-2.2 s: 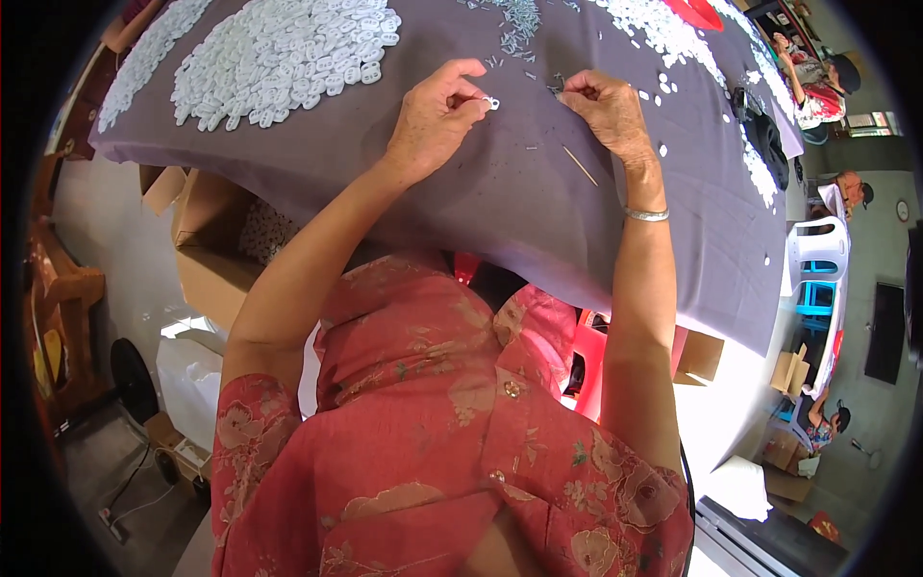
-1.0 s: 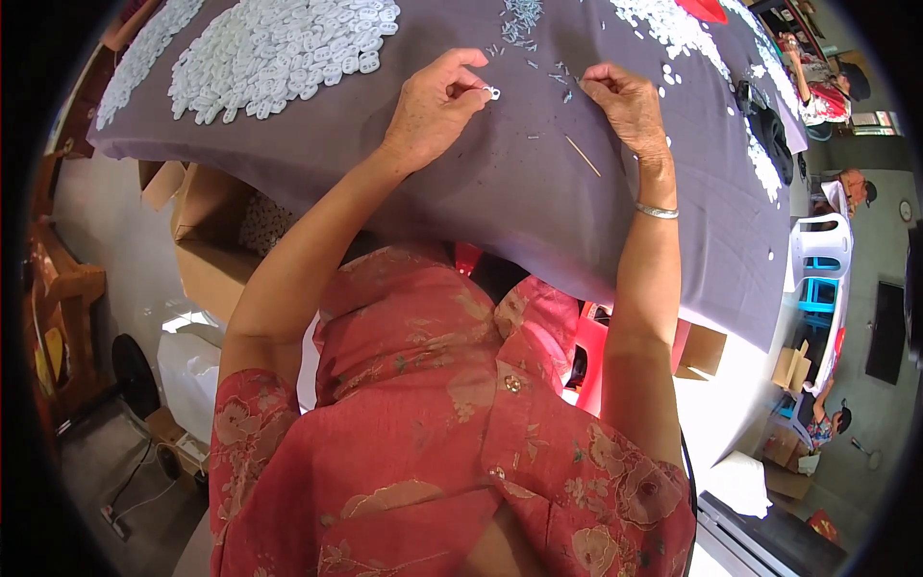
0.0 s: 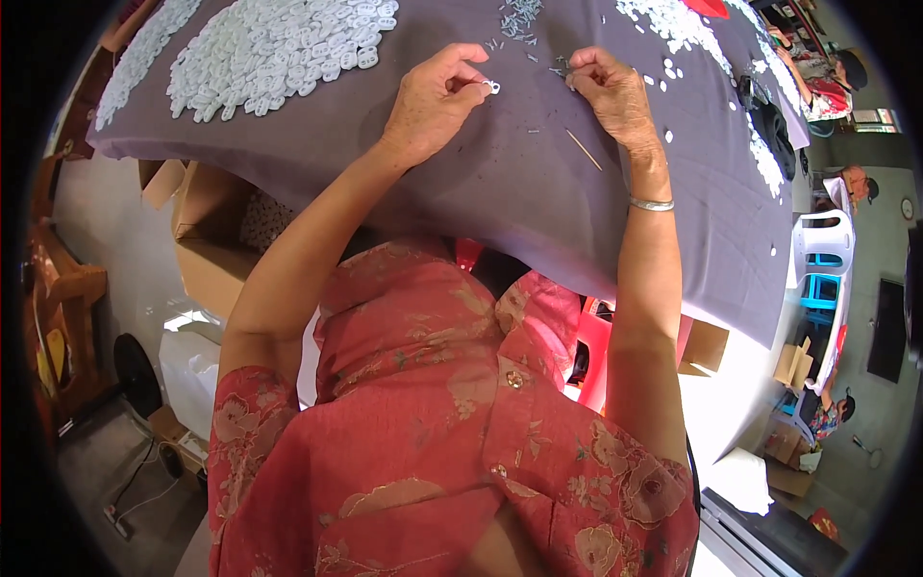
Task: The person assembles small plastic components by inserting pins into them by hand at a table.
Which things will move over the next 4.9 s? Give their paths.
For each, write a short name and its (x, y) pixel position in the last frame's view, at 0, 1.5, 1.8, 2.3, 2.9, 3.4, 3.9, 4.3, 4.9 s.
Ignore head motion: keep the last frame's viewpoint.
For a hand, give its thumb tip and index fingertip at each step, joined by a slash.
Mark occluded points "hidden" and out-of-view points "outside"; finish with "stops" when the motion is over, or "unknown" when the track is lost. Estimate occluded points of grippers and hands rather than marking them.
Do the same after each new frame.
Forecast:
small grey pin: hidden hidden (565, 83) hidden hidden (508, 89) (505, 89) hidden hidden
right hand: (573, 73)/(571, 68) (580, 75)/(577, 71) (578, 79)/(578, 70) (547, 86)/(555, 80) (523, 70)/(518, 68) (514, 79)/(509, 79) (510, 80)/(505, 81) (502, 82)/(498, 81) (516, 76)/(513, 76)

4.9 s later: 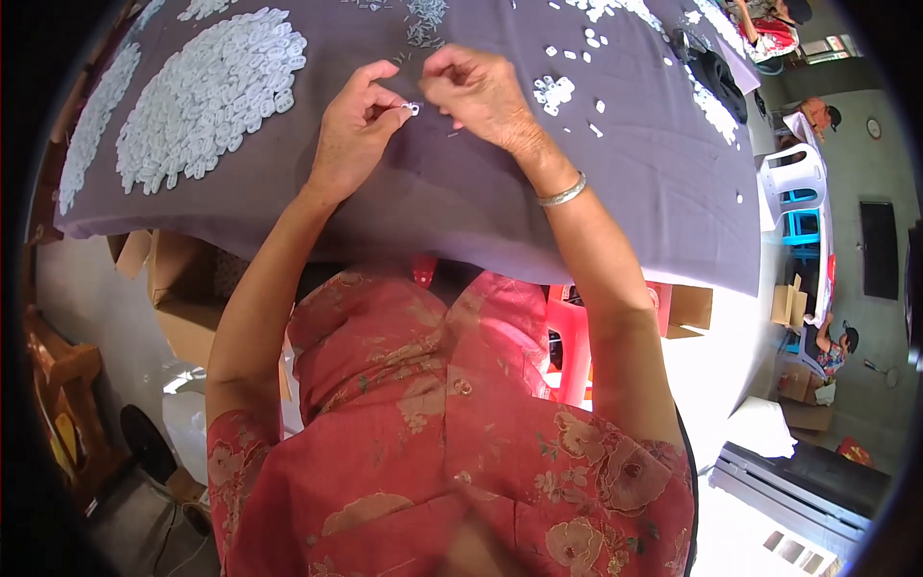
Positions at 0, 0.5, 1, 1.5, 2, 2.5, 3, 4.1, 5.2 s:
right hand: (426, 84)/(425, 84) (558, 87)/(555, 87) (441, 108)/(450, 102) (441, 85)/(433, 84) (425, 88)/(422, 90) (428, 95)/(423, 93) (429, 94)/(426, 93) (429, 97)/(425, 97) (422, 92)/(419, 95)

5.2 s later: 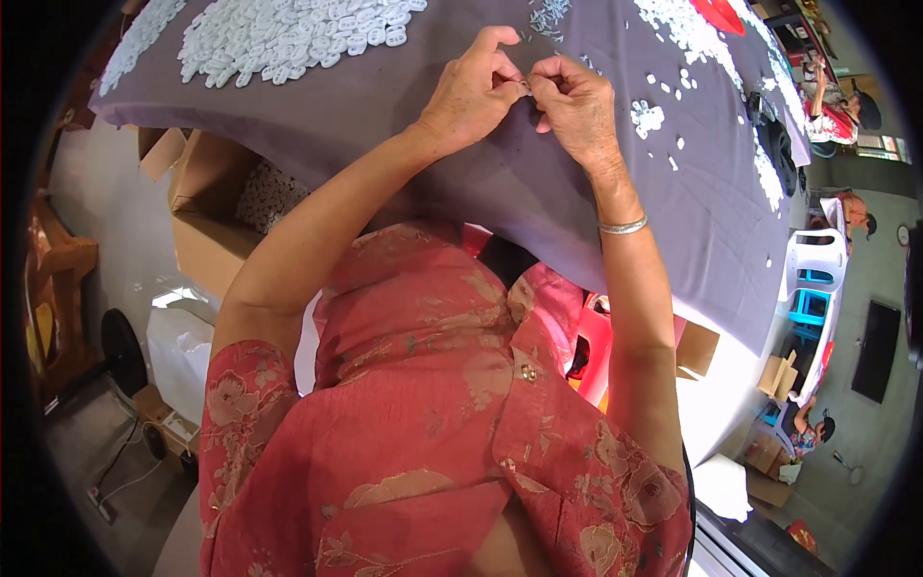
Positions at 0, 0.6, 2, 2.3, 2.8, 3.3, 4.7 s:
small white plastic component: (526, 87) (531, 89) (509, 60) (508, 60) (531, 80) (531, 81) (532, 91)
left hand: (521, 85)/(515, 43) (524, 85)/(522, 43) (500, 60)/(488, 24) (502, 61)/(489, 25) (522, 78)/(520, 41) (520, 81)/(523, 45) (519, 89)/(532, 66)
right hand: (535, 77)/(530, 78) (545, 71)/(534, 79) (540, 68)/(535, 63) (539, 68)/(539, 65) (551, 64)/(548, 58) (547, 78)/(545, 77) (544, 73)/(541, 72)

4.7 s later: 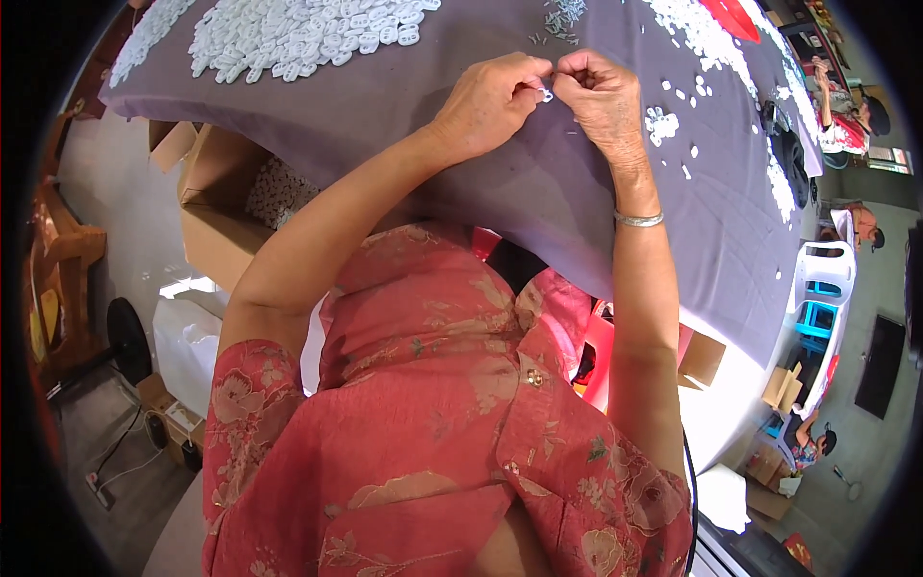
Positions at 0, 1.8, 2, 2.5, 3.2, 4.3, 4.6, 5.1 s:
left hand: (533, 91)/(546, 69) (535, 88)/(535, 56) (534, 88)/(535, 54) (532, 89)/(535, 54) (531, 89)/(532, 48) (526, 83)/(525, 44) stops

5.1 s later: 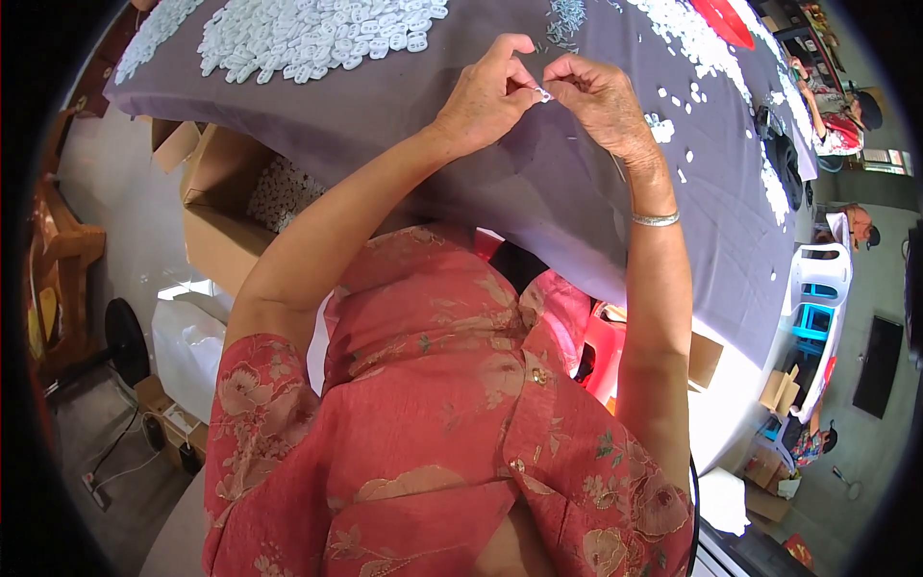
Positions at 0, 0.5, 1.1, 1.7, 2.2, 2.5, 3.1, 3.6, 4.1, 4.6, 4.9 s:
small white plastic component: (544, 95) (544, 96) (545, 90) (548, 92) (502, 46) (506, 50) (504, 49) (542, 90) (538, 90) stops
left hand: (535, 93)/(530, 52) (536, 94)/(530, 51) (535, 89)/(521, 50) (539, 91)/(529, 50) (497, 48)/(483, 20) (503, 53)/(490, 25) (502, 52)/(488, 24) (535, 92)/(528, 54) (534, 93)/(523, 49) (531, 92)/(514, 46) (527, 90)/(507, 45)
right hand: (553, 85)/(550, 84) (549, 82)/(546, 80) (545, 66)/(548, 72) (549, 75)/(543, 76) (550, 84)/(547, 80) (541, 99)/(526, 88) (541, 91)/(543, 92) (553, 66)/(544, 63) (547, 79)/(537, 75) (543, 79)/(536, 80) (537, 77)/(533, 78)

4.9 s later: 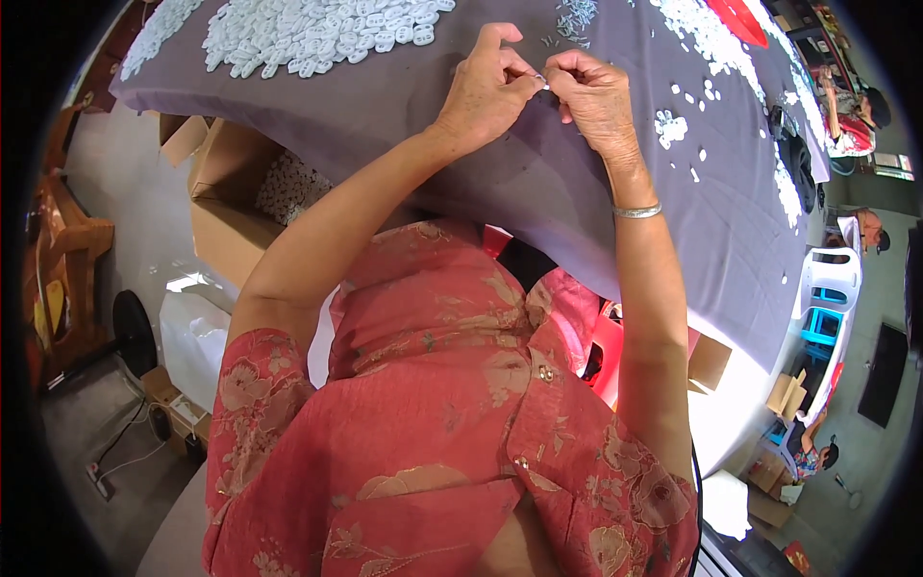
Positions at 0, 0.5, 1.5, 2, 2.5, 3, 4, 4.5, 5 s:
left hand: (538, 85)/(517, 39) (535, 80)/(517, 37) (539, 81)/(526, 40) (541, 86)/(535, 44) (548, 77)/(544, 34) (541, 78)/(528, 35) (530, 75)/(515, 37) stops

